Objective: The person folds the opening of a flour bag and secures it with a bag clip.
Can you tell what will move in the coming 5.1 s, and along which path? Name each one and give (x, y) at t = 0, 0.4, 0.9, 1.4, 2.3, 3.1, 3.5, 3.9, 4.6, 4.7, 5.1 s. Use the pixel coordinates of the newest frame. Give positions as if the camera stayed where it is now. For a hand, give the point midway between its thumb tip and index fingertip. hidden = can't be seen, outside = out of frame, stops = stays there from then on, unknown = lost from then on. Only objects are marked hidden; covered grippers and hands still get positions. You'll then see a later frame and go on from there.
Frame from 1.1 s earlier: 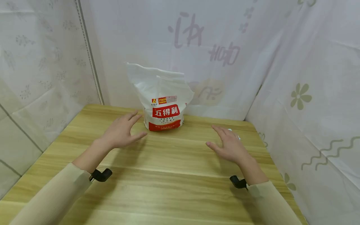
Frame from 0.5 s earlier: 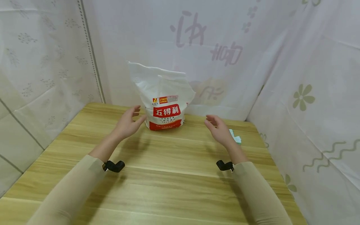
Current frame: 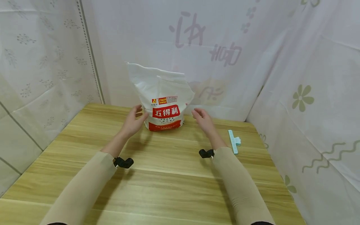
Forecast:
white and red flour bag: (163, 102) (163, 102) (163, 102) (163, 103) (167, 108) (172, 114) (173, 116) stops
left hand: (151, 108) (154, 107) (156, 107) (155, 107) (160, 112) (164, 118) (165, 120) (166, 122) (156, 114) (150, 106) (143, 67)
right hand: (200, 109) (191, 106) (188, 106) (188, 108) (194, 115) (199, 125) (200, 127) (201, 130) (207, 131) (210, 130) (220, 122)

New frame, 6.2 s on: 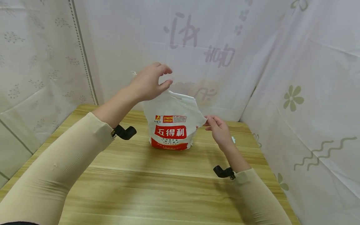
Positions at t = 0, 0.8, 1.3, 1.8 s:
left hand: (177, 78) (173, 98) (174, 99) (177, 101)
right hand: (212, 118) (207, 124) (205, 125) (203, 125)

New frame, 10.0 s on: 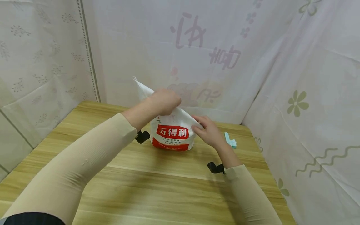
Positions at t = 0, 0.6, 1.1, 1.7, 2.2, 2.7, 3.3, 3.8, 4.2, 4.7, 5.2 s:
right hand: (197, 122) (196, 122) (194, 120) (192, 122) (195, 124) (195, 124) (198, 126) (198, 126) (198, 126) (204, 130) (205, 129)

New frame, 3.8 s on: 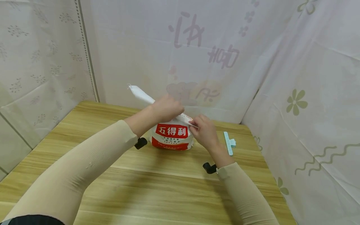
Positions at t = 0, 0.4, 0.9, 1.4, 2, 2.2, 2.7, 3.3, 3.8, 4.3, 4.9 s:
right hand: (197, 125) (198, 125) (204, 129) (204, 129) (205, 127) (206, 127) (206, 125) (205, 128) (200, 123) (200, 127) (197, 125)

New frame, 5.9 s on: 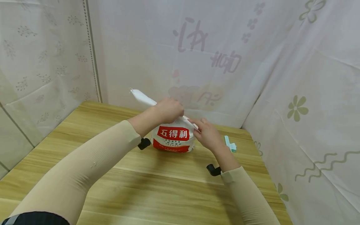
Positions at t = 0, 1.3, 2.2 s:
left hand: (184, 118) (172, 104) (162, 92)

